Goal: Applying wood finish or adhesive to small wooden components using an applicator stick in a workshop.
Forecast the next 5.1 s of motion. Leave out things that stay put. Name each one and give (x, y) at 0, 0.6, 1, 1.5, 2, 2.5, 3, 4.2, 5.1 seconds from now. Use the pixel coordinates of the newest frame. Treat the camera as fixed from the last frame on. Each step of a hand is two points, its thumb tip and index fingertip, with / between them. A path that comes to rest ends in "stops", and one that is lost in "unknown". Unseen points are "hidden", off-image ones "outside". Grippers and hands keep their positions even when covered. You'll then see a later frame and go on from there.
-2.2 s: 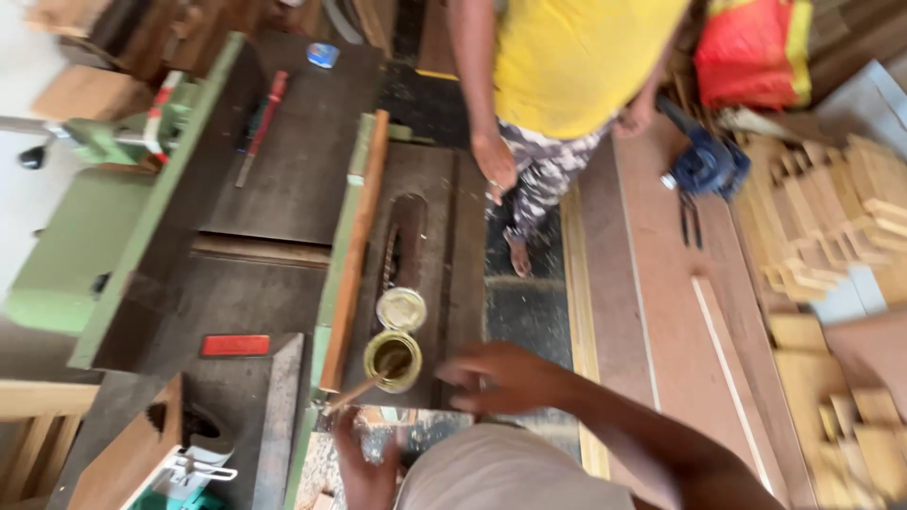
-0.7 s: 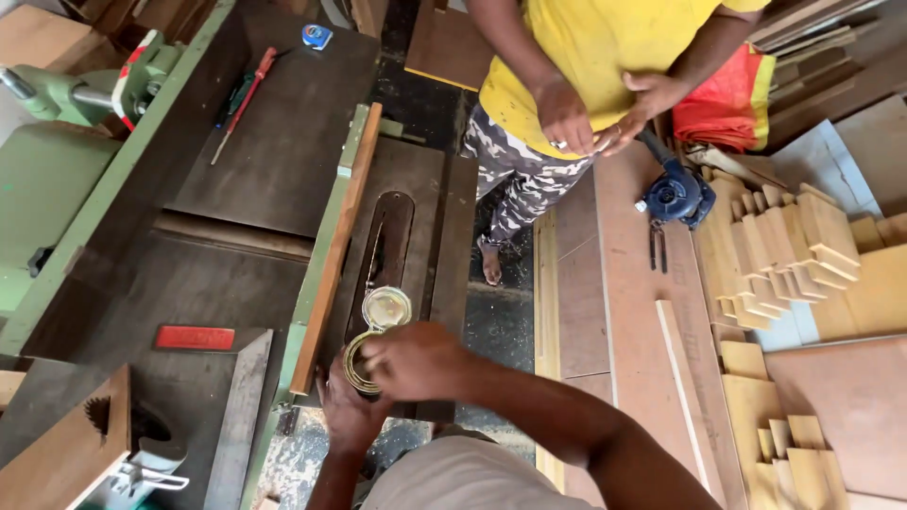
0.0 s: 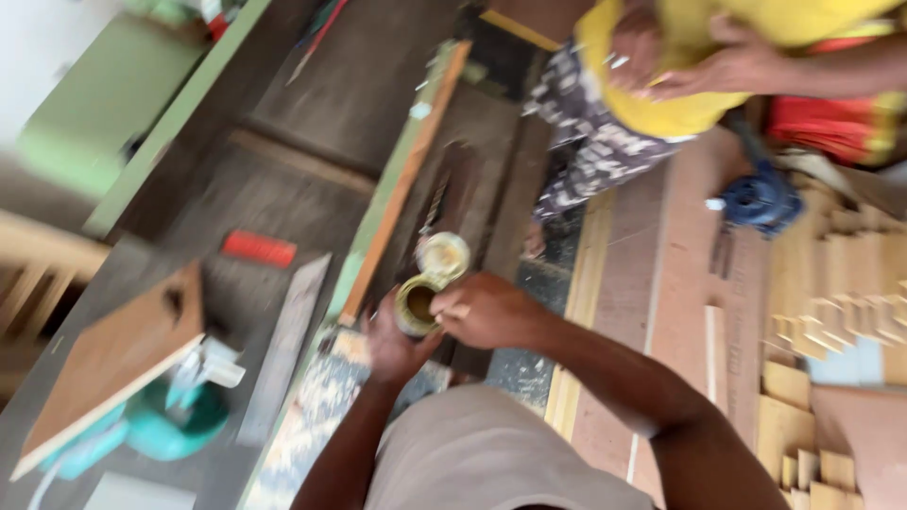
wooden stirring stick: (442, 307) (454, 298) (449, 281) (451, 281) (446, 277) (448, 277) (435, 283) (457, 262) (457, 262)
left hand: (440, 332)/(403, 290) (444, 333)/(398, 288) (447, 331)/(398, 288) (444, 329)/(396, 287) (442, 328)/(394, 287) (443, 331)/(397, 288) (440, 329)/(390, 289) (394, 388)/(387, 382) (384, 372)/(424, 370)
right hand: (438, 322)/(431, 317) (432, 309)/(430, 308) (426, 304)/(421, 302) (423, 303)/(419, 299) (422, 301)/(417, 297) (424, 304)/(421, 306) (423, 307)/(416, 310) (498, 245)/(488, 220) (459, 331)/(456, 314)

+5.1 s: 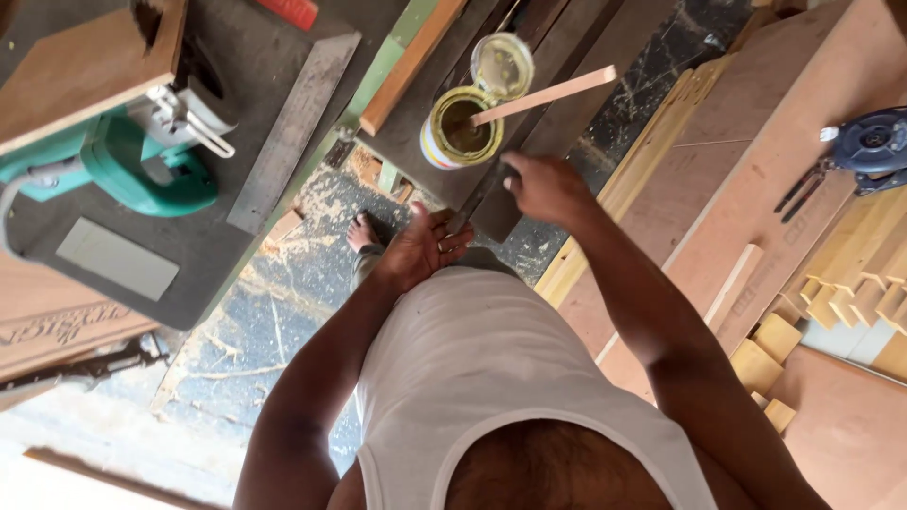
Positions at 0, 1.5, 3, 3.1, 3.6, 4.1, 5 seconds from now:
wooden stirring stick: (541, 96) (541, 96) (537, 116) (508, 125) (516, 128) (529, 126) (528, 91)
left hand: (413, 203)/(454, 214) (453, 209)/(443, 197) (499, 166)/(452, 101) (493, 164)/(446, 104) (495, 170)/(446, 107) (495, 167)/(442, 106) (497, 164)/(447, 100)
right hand: (509, 184)/(510, 164) (608, 101)/(609, 82) (511, 107)/(508, 103) (504, 133)/(502, 133) (509, 122)/(508, 122) (504, 119)/(508, 123) (496, 123)/(494, 116)

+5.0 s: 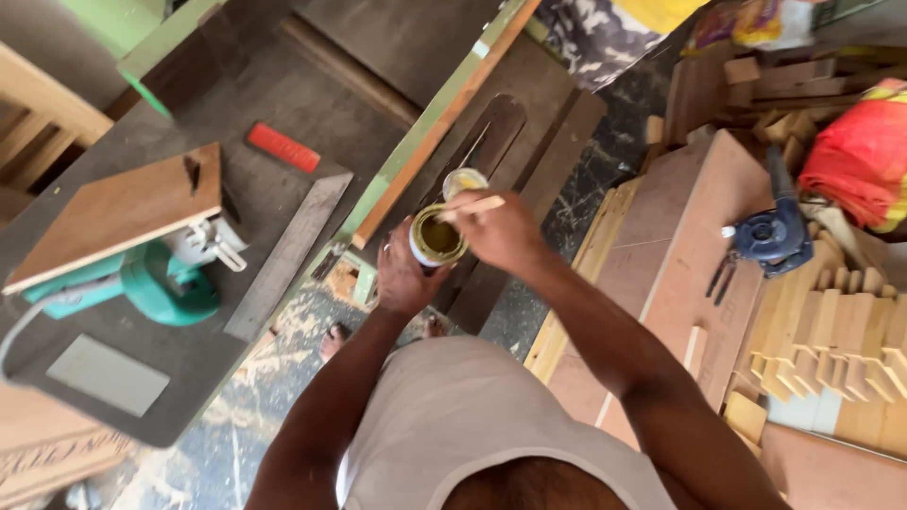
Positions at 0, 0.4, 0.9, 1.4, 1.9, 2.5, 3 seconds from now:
wooden stirring stick: (472, 208) (469, 233) (477, 230) (470, 229) (463, 231) (463, 205) (467, 217)
right hand: (449, 232)/(447, 226) (451, 230)/(454, 233) (455, 224)/(455, 223) (450, 224)/(452, 220) (459, 218)/(460, 222) (447, 241)/(441, 239) (442, 249)/(439, 249)

